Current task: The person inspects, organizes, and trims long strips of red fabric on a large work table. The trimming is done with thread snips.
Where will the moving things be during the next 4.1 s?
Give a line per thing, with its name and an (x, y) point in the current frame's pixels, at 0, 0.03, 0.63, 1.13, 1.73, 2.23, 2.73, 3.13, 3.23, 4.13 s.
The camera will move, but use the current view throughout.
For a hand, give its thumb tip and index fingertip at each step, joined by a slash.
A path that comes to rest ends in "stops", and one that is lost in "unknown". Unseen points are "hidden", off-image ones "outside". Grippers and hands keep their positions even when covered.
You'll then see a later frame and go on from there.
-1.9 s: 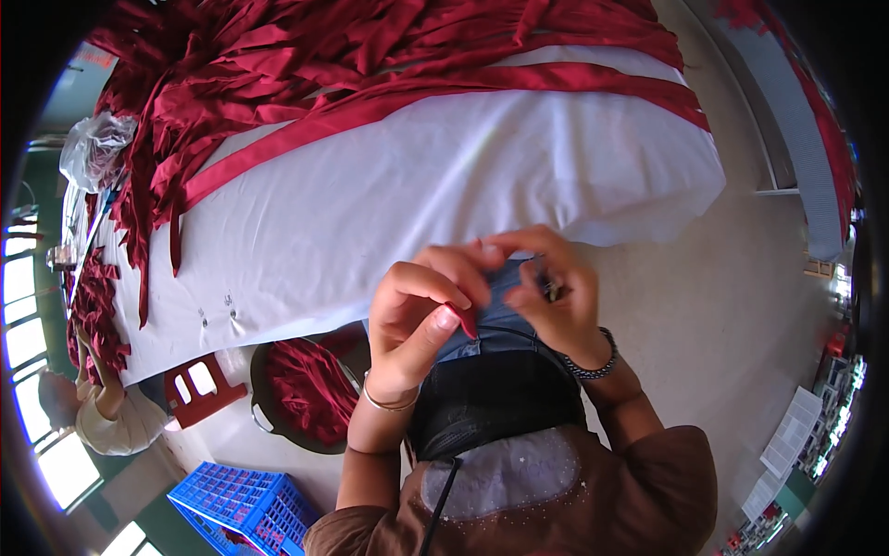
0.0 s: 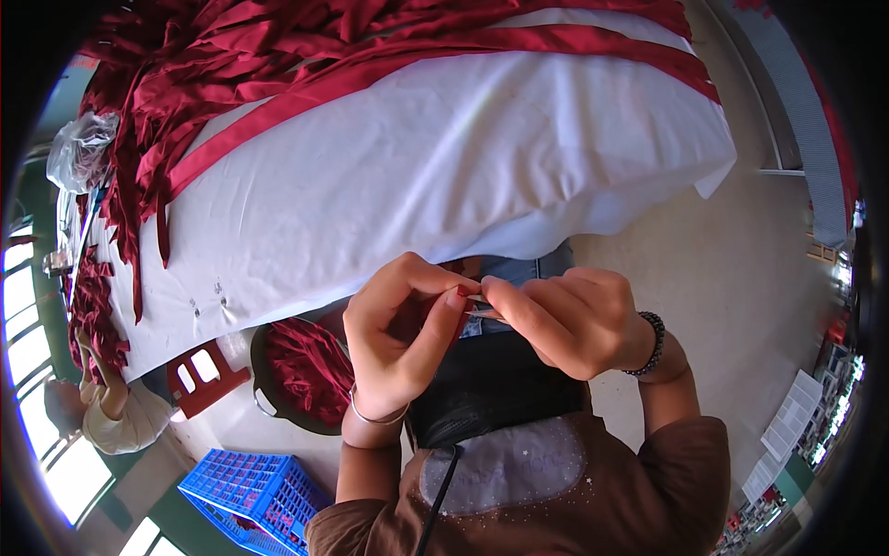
red fabric strip: (460, 293) (459, 293) (466, 293) (464, 299) (439, 259) (458, 270) (448, 278) (367, 222) (382, 221) (282, 181)
thread snips: (482, 307) (482, 307) (496, 297) (493, 299) (493, 283) (659, 197) (542, 251) (500, 166) (488, 146) (399, 17)
pile of red fabric strips: (326, 31) (326, 31) (326, 31) (326, 31) (326, 31) (326, 31) (326, 31) (326, 31) outside (349, 5)
left hand: (457, 292)/(464, 290) (457, 292)/(463, 289) (455, 294)/(464, 280) (458, 291)/(474, 279) (452, 285)/(466, 266) (473, 261)/(481, 258) (433, 269)/(439, 276) (352, 211)/(359, 210) (371, 211)/(377, 210) (272, 44)/(280, 29)
right hand: (511, 305)/(500, 286) (515, 301)/(502, 285) (522, 301)/(509, 279) (522, 310)/(509, 286) (525, 298)/(514, 283) (657, 205)/(617, 197) (497, 250)/(502, 244) outside outside (400, 19)/(381, 4)

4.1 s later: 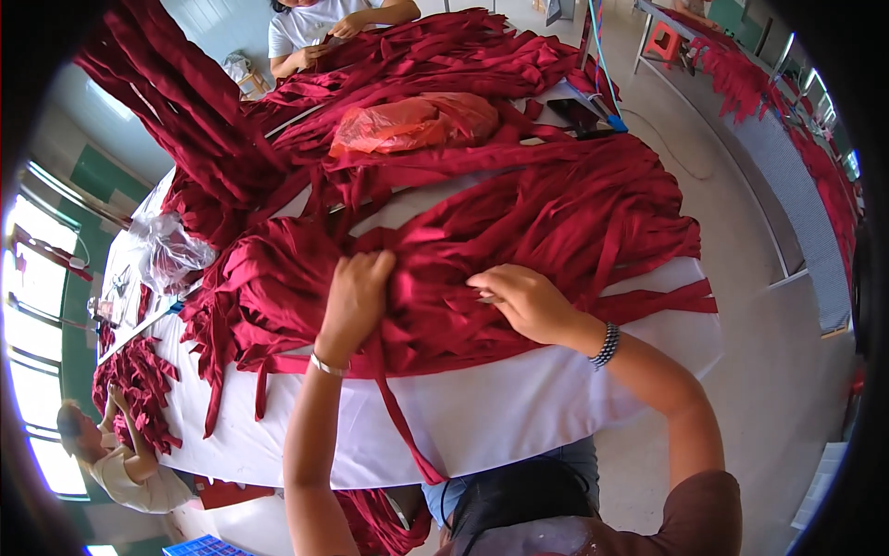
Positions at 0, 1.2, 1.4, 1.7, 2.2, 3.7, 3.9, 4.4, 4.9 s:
red fabric strip: (390, 403) (395, 400) (387, 399) (380, 411) (442, 501) hidden hidden (504, 503) (508, 513)
thread snips: (489, 296) (509, 221) (521, 390) (519, 433) hidden hidden hidden hidden hidden
awl with yellow-green handle: hidden hidden hidden hidden hidden hidden hidden (597, 507) (523, 513)
pile of red fabric strips: (444, 257) (441, 284) (445, 268) (451, 277) (469, 382) stops
left hand: (380, 278)/(388, 266) (365, 275)/(364, 265) (356, 237)/(352, 236) (340, 247)/(341, 238) (439, 526)/(441, 526) (508, 482)/(513, 481) (509, 493)/(514, 491) (502, 503)/(509, 502) (507, 513)/(513, 508)
right hand: (489, 295)/(477, 282) (516, 213)/(500, 195) (526, 362)/(491, 348) (519, 426)/(506, 399) (529, 465)/(531, 458) (560, 413)/(556, 393) (561, 415)/(555, 394) (609, 512)/(604, 510) (561, 517)/(533, 510)

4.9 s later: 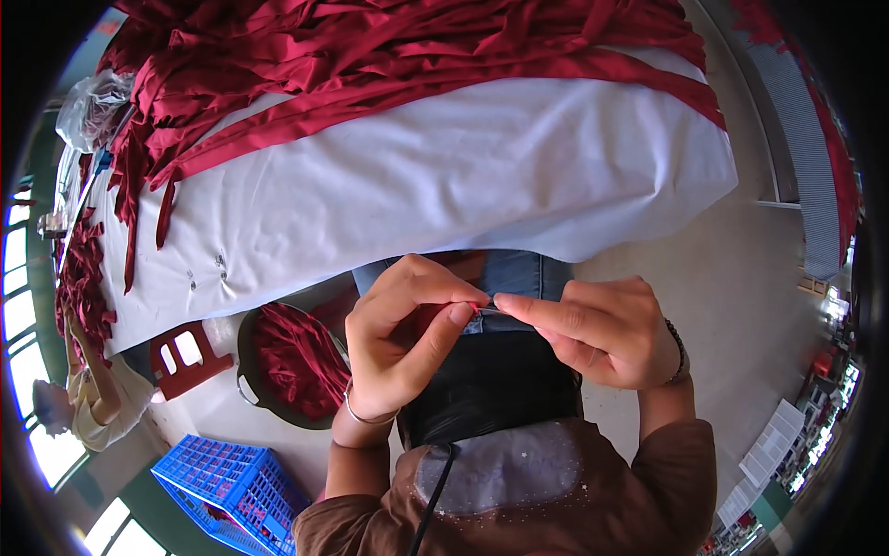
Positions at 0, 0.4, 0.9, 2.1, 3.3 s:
red fabric strip: (465, 309) (466, 304) (463, 286) (460, 291) (471, 299)
awl with yellow-green handle: (492, 310) (491, 299) (490, 286) (495, 290) (502, 291)
left hand: (463, 311)/(474, 297) (460, 304)/(474, 291) (454, 286)/(463, 276) (457, 289)/(464, 273) (466, 296)/(466, 288)

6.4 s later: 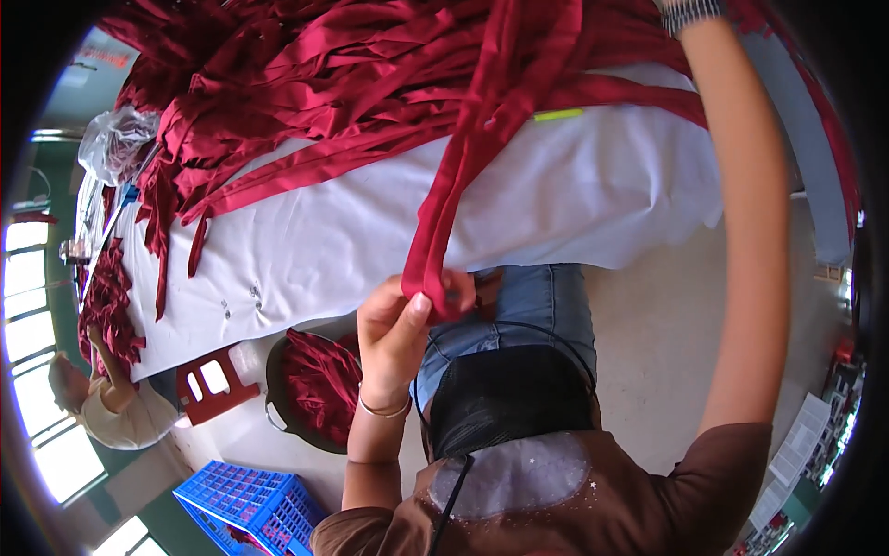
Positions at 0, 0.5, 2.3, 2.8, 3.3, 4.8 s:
red fabric strip: (451, 181) (437, 171) (347, 69) outside outside (487, 194)
left hand: (421, 302)/(443, 278) (384, 136)/(403, 71) (300, 396)/(292, 363) (146, 350)/(153, 338) (153, 226)/(165, 228) (290, 276)/(280, 239)
right hand: outside (461, 259)/(474, 244) unknown

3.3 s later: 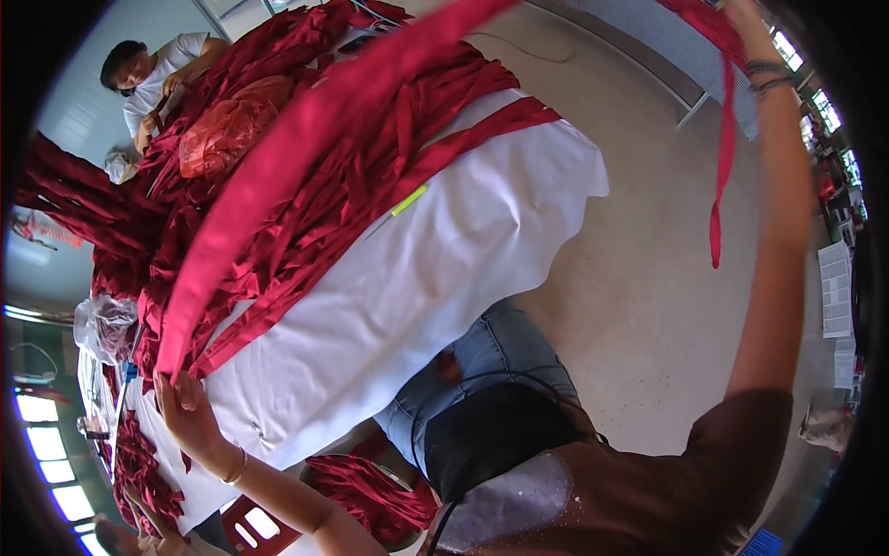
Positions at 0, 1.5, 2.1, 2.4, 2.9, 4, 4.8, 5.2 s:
red fabric strip: (320, 118) (385, 286) (363, 280) (363, 280) (363, 280) (363, 280) (363, 280) (359, 292)
red fabric strip: hidden hidden (361, 162) (381, 227) (385, 186) (400, 313) (409, 329) (437, 314)
thread snips: hidden hidden hidden (490, 94) (525, 95) hidden hidden hidden
left hand: (161, 385)/(170, 385) (277, 402)/(260, 376) (311, 297)/(295, 269) (306, 290)/(293, 276) (263, 272)/(268, 270) (227, 455)/(220, 447) (243, 450)/(219, 431) (234, 450)/(230, 451)
right hand: outside (493, 177)/(485, 164) (396, 73)/(397, 74) (424, 115)/(438, 118) (464, 132)/(483, 108) (602, 107)/(600, 107) (622, 119)/(611, 111) (607, 136)/(586, 117)

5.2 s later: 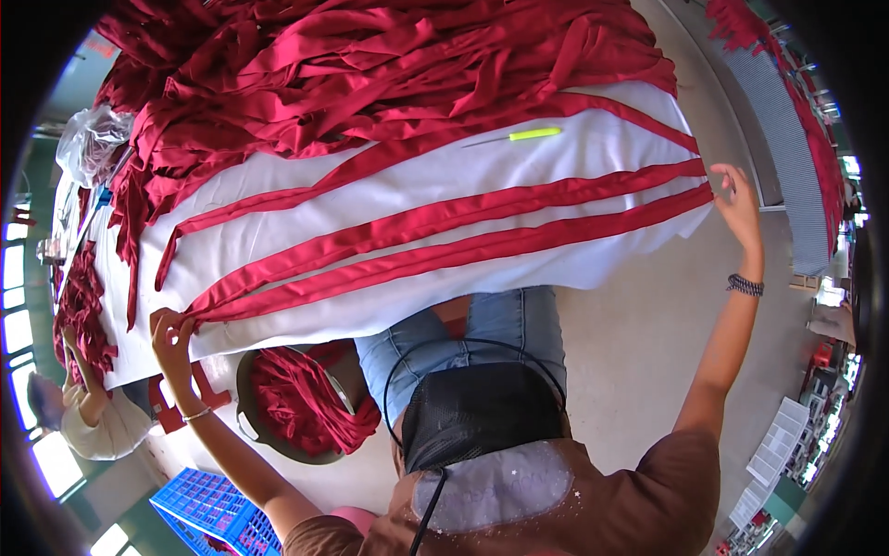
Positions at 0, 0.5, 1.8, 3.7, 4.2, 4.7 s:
red fabric strip: (451, 214) (470, 209) (445, 170) (398, 184) stops
red fabric strip: (465, 252) (476, 247) (449, 200) (404, 208) stops
thread snips: hidden hidden (620, 179) (543, 209) stops
left hand: (188, 320)/(183, 320) (178, 323)/(178, 318) (158, 316)/(154, 299) (147, 326)/(132, 319) (135, 366)/(47, 408) (136, 486)/(111, 530)
right hand: (721, 198)/(716, 170) (649, 223)/(656, 212) (595, 155)/(602, 144) unknown

